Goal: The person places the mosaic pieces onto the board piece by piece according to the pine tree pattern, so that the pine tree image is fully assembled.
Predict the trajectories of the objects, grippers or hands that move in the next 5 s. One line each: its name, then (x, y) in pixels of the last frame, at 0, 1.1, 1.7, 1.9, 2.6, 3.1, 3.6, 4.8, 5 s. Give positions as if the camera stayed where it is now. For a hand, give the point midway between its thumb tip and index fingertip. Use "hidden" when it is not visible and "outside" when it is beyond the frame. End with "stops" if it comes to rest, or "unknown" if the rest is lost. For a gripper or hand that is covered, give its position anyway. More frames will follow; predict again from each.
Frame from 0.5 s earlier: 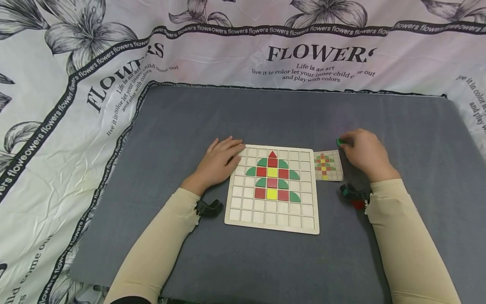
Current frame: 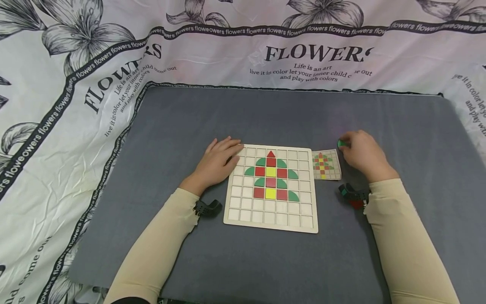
green quarter-circle mosaic piece: (342, 144) (341, 138) (314, 148) (306, 152) (271, 168) (254, 181) (246, 189) stops
right hand: (344, 143) (342, 138) (320, 149) (313, 152) (278, 168) (260, 180) (251, 189) (250, 190) (254, 187)

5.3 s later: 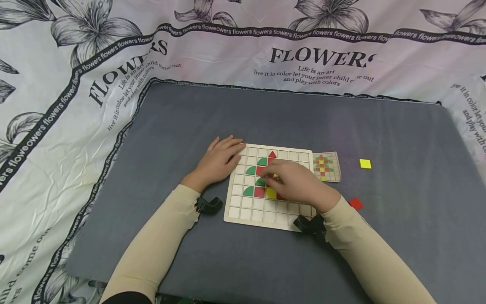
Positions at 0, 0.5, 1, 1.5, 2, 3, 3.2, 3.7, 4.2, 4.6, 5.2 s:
red square mosaic piece: (355, 204) hidden hidden hidden hidden (343, 203) (337, 203) (314, 199) (287, 201) (273, 205) (270, 205)
right hand: (266, 181) (289, 177) (309, 181) (333, 188) (351, 196) (345, 204) (339, 205) (317, 203) (291, 204) (279, 207) (275, 208)

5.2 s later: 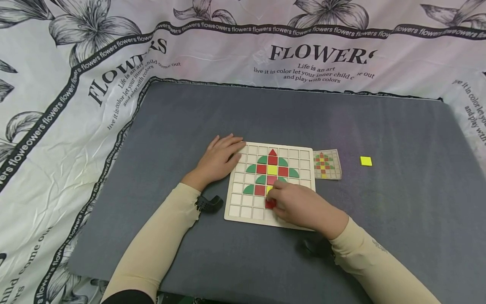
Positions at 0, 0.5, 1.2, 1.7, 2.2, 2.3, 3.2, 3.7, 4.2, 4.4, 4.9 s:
yellow square mosaic piece: (366, 161) (366, 161) (366, 161) (366, 161) (366, 161) (367, 159) (361, 160) (343, 159) (305, 174) (296, 179) (273, 207)
right hand: (275, 206) (277, 204) (308, 174) (338, 158) (364, 155) (366, 156) (363, 161) (343, 160) (308, 174) (299, 181) (275, 208)

